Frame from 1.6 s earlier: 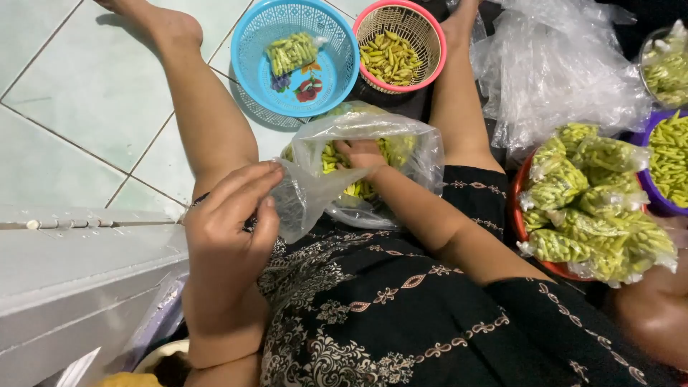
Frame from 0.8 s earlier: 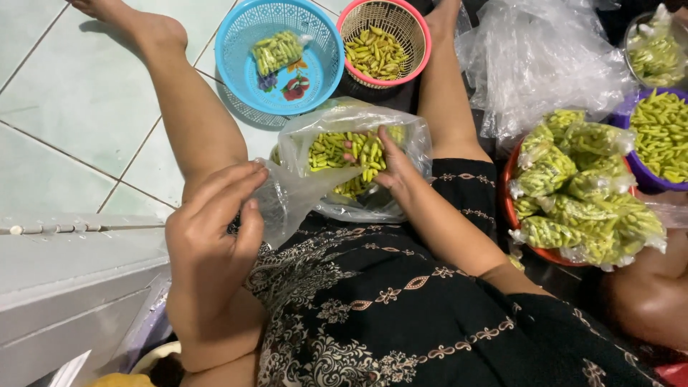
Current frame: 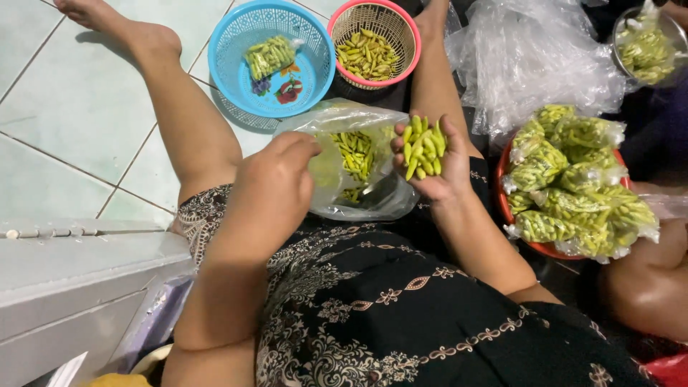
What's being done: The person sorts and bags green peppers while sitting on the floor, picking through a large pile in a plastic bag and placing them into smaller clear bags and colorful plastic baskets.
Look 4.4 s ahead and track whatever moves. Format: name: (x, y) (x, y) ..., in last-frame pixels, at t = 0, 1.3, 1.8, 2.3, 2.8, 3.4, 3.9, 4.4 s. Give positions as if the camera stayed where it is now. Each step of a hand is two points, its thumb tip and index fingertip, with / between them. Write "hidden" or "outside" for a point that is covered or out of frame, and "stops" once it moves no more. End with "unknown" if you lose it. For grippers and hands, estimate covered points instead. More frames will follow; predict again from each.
small clear plastic bag: (323, 172) (385, 157) (388, 160) (386, 161) (333, 149) (293, 152) (299, 156) (297, 158)
handful of green peppers: (423, 147) (427, 126) (421, 129) (411, 140) hidden hidden hidden hidden
left hand: (295, 164)/(320, 153) (370, 158)/(378, 137) (371, 160)/(381, 139) (368, 160)/(376, 140) (307, 142)/(318, 114) (259, 150)/(271, 121) (272, 153)/(284, 126) (272, 155)/(282, 130)
right hand: (449, 117)/(416, 114) (447, 108)/(448, 85) (433, 114)/(436, 94) (444, 122)/(427, 111) (423, 106)/(399, 101) (334, 195)/(318, 148) (334, 193)/(328, 159) (336, 166)/(340, 146)

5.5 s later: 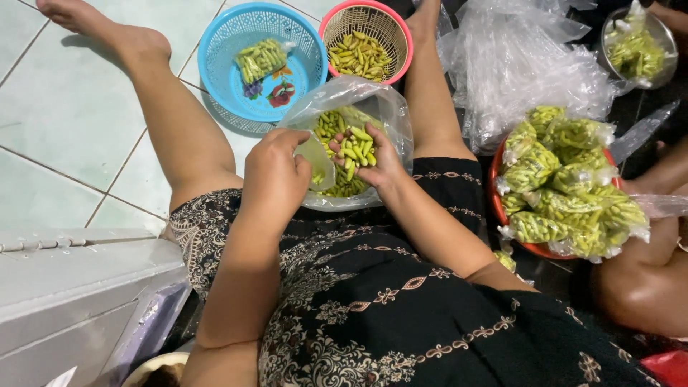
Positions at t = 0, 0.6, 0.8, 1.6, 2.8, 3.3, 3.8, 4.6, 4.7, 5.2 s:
small clear plastic bag: (317, 166) (344, 154) (356, 154) (354, 157) (285, 146) (289, 148) (290, 148) (280, 154) (280, 156) (305, 159)
handful of green peppers: (356, 148) (394, 120) (392, 115) (374, 133) hidden hidden hidden hidden hidden hidden
handful of green peppers: hidden hidden hidden hidden hidden hidden hidden hidden (315, 151) (362, 135)
left hand: (294, 158)/(305, 137) (321, 142)/(335, 130) (337, 142)/(342, 130) (336, 141)/(341, 134) (254, 143)/(272, 121) (259, 144)/(273, 121) (256, 145)/(271, 124) (252, 146)/(267, 126) (251, 147)/(266, 127) (282, 147)/(294, 126)
right hand: (370, 122)/(348, 130) (422, 85)/(391, 81) (420, 79)/(390, 72) (404, 94)/(381, 96) (292, 147)/(297, 115) (290, 152)/(304, 126) (300, 160)/(303, 138) (301, 143)/(307, 140) (307, 133)/(305, 133) (376, 110)/(355, 111)

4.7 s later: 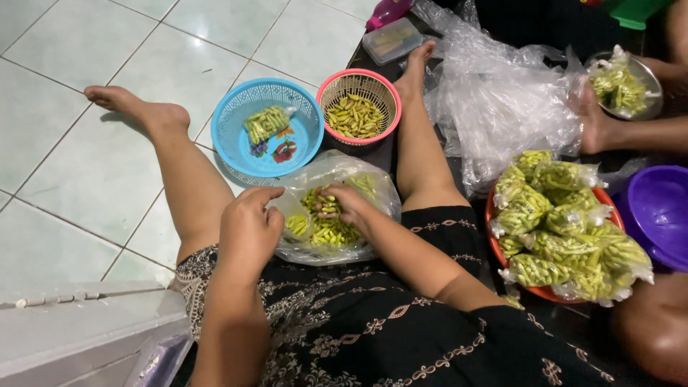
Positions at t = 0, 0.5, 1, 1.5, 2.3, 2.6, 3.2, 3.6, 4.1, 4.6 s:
small clear plastic bag: (294, 216) (315, 218) (334, 218) (334, 219) (289, 218) (291, 216) (291, 218) (326, 202) (344, 209) (328, 216)
handful of green peppers: (328, 204) (369, 191) (356, 187) hidden hidden hidden hidden (369, 211) (384, 159) (327, 204)
left hand: (267, 209)/(281, 191) (295, 208)/(305, 190) (318, 211)/(324, 199) (322, 210)/(329, 197) (256, 213)/(268, 193) (259, 212)/(271, 192) (261, 212)/(273, 193) (308, 210)/(312, 189) (324, 207)/(331, 194) (317, 208)/(323, 193)
right hand: (320, 189)/(319, 188) (380, 168)/(361, 170) (373, 158)/(353, 158) (364, 171)/(343, 172) (334, 247)/(320, 210) (336, 241)/(329, 210) (346, 231)/(340, 216) (355, 187)/(359, 186) (400, 135)/(386, 134) (352, 173)/(335, 174)

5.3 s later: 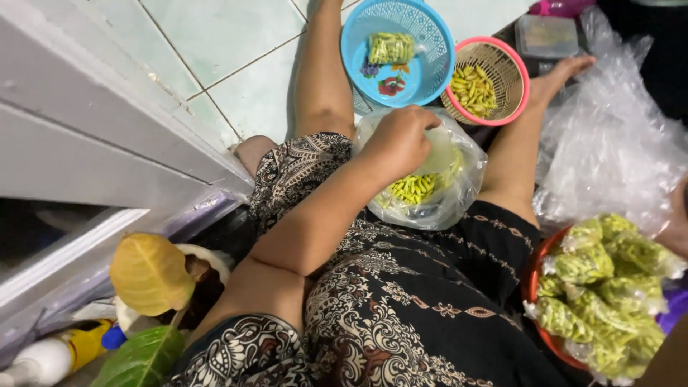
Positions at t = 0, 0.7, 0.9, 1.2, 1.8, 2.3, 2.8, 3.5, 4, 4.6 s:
small clear plastic bag: (435, 154) (432, 159) (421, 162) (424, 161) (406, 163) (418, 154) (417, 165) (385, 176) (367, 182) (343, 190)
left hand: (419, 140)/(435, 124) (416, 145)/(432, 132) (409, 149)/(424, 136) (410, 151)/(426, 139) (394, 152)/(410, 140) (432, 147)/(431, 113) (414, 199)/(424, 121) (338, 171)/(350, 146) (352, 192)/(352, 187) (343, 153)/(346, 148)
right hand: (591, 66)/(591, 59) (584, 65)/(583, 60) (586, 61)/(581, 63) (587, 55)/(571, 68) (541, 77)/(593, 68) (421, 156)/(404, 154) (420, 158)/(416, 147) (386, 215)/(369, 197) (400, 189)/(398, 182) (344, 160)/(347, 143)

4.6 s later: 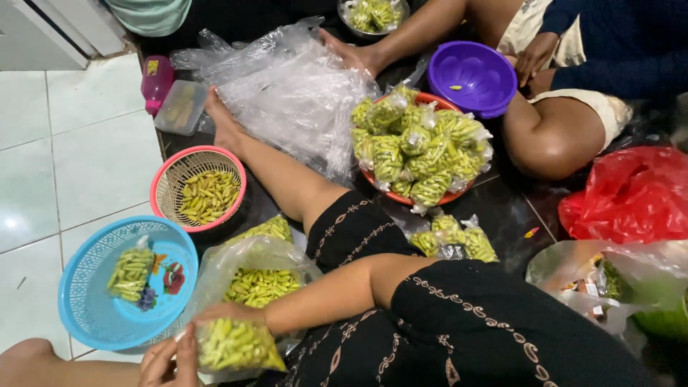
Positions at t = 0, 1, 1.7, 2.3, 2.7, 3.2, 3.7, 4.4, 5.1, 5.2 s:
small clear plastic bag: (237, 344) (242, 330) (258, 342) (247, 333) (232, 321) (231, 340) (244, 321) (253, 314) (382, 123) (428, 104)
left hand: (192, 341)/(189, 336) (212, 336)/(214, 342) (245, 346)/(246, 343) (259, 325)/(255, 324) (252, 310)/(248, 307) (242, 307)/(242, 308) (248, 305)/(247, 302) (267, 300)/(259, 293) (174, 340)/(166, 343) (175, 339)/(165, 342)
right hand: (207, 332)/(191, 322) (222, 318)/(229, 312) (246, 333)/(245, 331) (254, 317)/(248, 319) (244, 305)/(242, 304) (243, 314)/(249, 307) (256, 301)/(265, 301) (259, 295)/(267, 290) (434, 87)/(437, 87) (475, 73)/(468, 68)

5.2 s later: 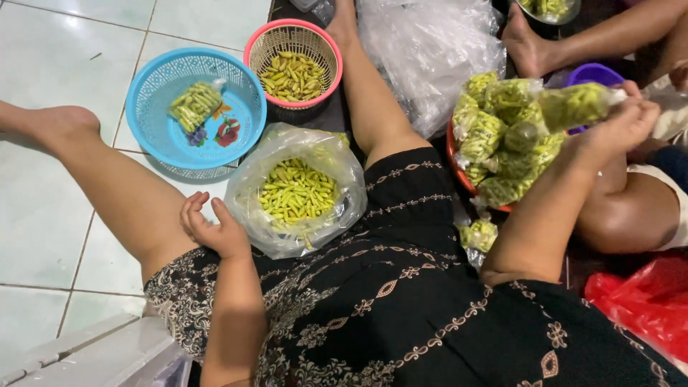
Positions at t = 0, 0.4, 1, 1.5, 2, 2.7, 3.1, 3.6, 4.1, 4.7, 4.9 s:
small clear plastic bag: (576, 106) (572, 138) (546, 147) stops
large plastic bag of green peppers: (298, 191) (306, 189) (290, 161) (290, 167) (287, 174) (292, 165) (278, 153) (278, 191) (280, 186) (265, 180) (277, 182)
single green pepper: hidden hidden (296, 237) (296, 237) (298, 209) (300, 170) hidden hidden hidden hidden hidden
left hand: (215, 200)/(207, 198) (266, 206)/(234, 192) (203, 155)/(205, 149) (225, 164)/(217, 159) (249, 187)/(189, 181) (251, 201)/(255, 204) (208, 195)/(216, 193) (230, 214)/(186, 200) (221, 213)/(198, 206) (190, 189)/(179, 183) (163, 198)/(159, 205)
right hand: (634, 101)/(629, 93) (584, 113)/(588, 108) (351, 100)/(353, 95) (335, 181)/(335, 170) (286, 237)/(301, 236) (302, 173)/(297, 159) (327, 175)/(317, 172) (323, 160)/(333, 98) (339, 146)/(340, 123) (311, 175)/(299, 139) (367, 126)/(370, 106)

